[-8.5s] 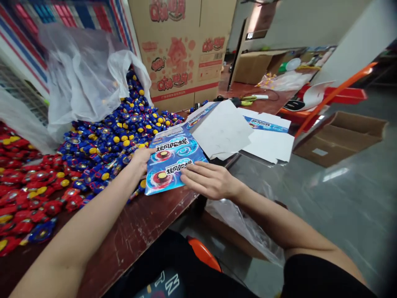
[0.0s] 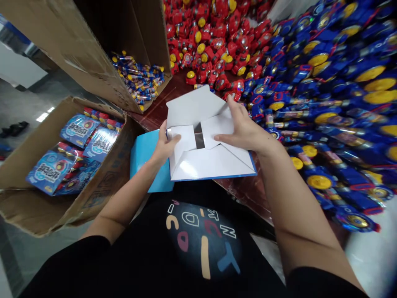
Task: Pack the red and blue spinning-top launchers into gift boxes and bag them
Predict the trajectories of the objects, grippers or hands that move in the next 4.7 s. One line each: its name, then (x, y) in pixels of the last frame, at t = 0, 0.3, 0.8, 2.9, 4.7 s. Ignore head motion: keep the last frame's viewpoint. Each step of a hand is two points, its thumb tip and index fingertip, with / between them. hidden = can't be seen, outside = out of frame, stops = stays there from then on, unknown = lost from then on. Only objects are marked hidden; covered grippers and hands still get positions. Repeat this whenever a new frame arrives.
blue printed gift box with white lid: (200, 147) (200, 150) (198, 147) (188, 117) (216, 79)
left hand: (182, 138)/(169, 120) (175, 144)/(165, 125) (193, 176)/(194, 178) (178, 152)/(171, 143) (179, 57)/(188, 57)
right hand: (213, 140)/(227, 97) (210, 128)/(216, 96) (199, 139)/(202, 120) (221, 132)/(210, 128) (221, 113)/(243, 94)

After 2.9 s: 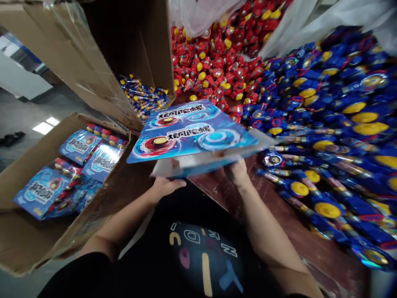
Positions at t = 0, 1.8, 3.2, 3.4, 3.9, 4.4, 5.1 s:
blue printed gift box with white lid: (195, 141) (222, 104) (225, 109) (221, 112) (215, 124) (203, 125) (182, 123)
left hand: (185, 176)/(177, 165) (188, 88)/(195, 87) (211, 93)/(210, 90) (223, 103)/(216, 95) (218, 118)/(221, 116) (196, 154)/(190, 138) (180, 152)/(172, 136)
right hand: (230, 160)/(215, 151) (226, 137)/(247, 121) (234, 138)/(250, 126) (233, 136)/(246, 126) (226, 131)/(220, 122) (189, 130)/(189, 122) (208, 116)/(203, 118)

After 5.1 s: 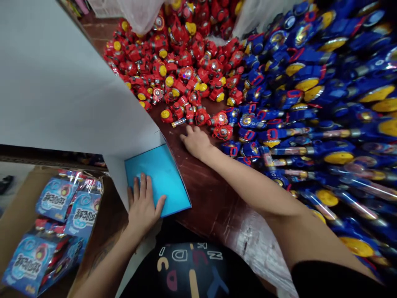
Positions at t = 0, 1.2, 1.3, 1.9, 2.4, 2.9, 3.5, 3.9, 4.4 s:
blue printed gift box with white lid: (152, 166) (169, 151) (169, 151) (169, 151) (169, 151) (169, 151) (169, 151) (188, 150) (178, 156)
red spinning-top launcher: hidden hidden hidden (225, 124) (207, 181) (203, 201) (191, 171) (169, 146) (156, 142)
blue candy tube with yellow cap: (179, 123) (214, 114) (228, 116) (172, 181) (172, 192) (177, 203) (154, 181) (152, 152) hidden
left hand: (162, 194)/(148, 176) (180, 176)/(167, 158) (185, 178)/(172, 159) (183, 182)/(179, 177) (181, 197)/(187, 191) (174, 201)/(180, 195) (166, 198)/(159, 180) (194, 198)/(204, 189) (135, 166)/(140, 156)
right hand: (185, 139)/(181, 139) (213, 122)/(215, 115) (220, 127)/(222, 120) (206, 141)/(216, 130) (200, 192)/(188, 175) (185, 211)/(191, 199) (169, 169)/(178, 162) (158, 152)/(156, 142) (151, 151)/(146, 137)

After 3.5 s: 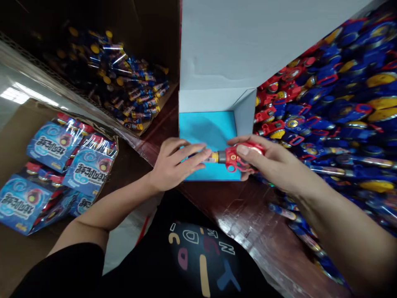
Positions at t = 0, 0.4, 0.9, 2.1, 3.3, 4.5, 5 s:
blue printed gift box with white lid: (211, 131) (220, 134) (224, 136) (224, 136) (224, 136) (227, 134) (227, 134)
red spinning-top launcher: (241, 156) (208, 123) (197, 114) (206, 111) stops
red spinning-top launcher: hidden hidden hidden (265, 227) (246, 149) (211, 135) (211, 135)
red spinning-top launcher: hidden hidden hidden hidden hidden (281, 121) (270, 200)
blue candy tube with yellow cap: (207, 156) (195, 123) hidden hidden hidden hidden hidden
blue candy tube with yellow cap: hidden hidden hidden (218, 204) (216, 147) hidden hidden
blue candy tube with yellow cap: hidden hidden hidden hidden hidden (176, 132) (239, 196)
left hand: (207, 178)/(209, 157) (215, 183)/(228, 177) (170, 134)/(177, 124) (230, 216)/(229, 201) (211, 190)/(187, 148) (181, 138)/(178, 125) (252, 204)/(250, 196)
right hand: (234, 148)/(228, 143) (199, 126)/(197, 113) (192, 122)/(189, 103) (243, 240)/(265, 229) (251, 167)/(249, 141) (276, 129)/(277, 114) (265, 202)/(261, 190)

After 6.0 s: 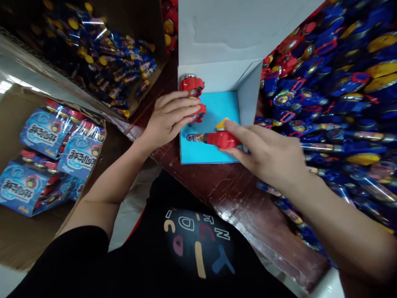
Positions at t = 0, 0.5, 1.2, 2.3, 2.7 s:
red spinning-top launcher: (222, 138) (189, 137) (193, 134) stops
red spinning-top launcher: hidden hidden (289, 60) (245, 197) (236, 173)
blue candy tube with yellow cap: hidden hidden (147, 109) (212, 182) (194, 172)
left hand: (192, 126)/(200, 109) (155, 110)/(160, 99) (146, 122)/(152, 114) (208, 186)/(220, 179) (204, 178)/(206, 171)
right hand: (227, 147)/(225, 124) (196, 137)/(189, 118) (299, 50)/(293, 48) (231, 179)/(219, 179) (239, 185)/(246, 157)

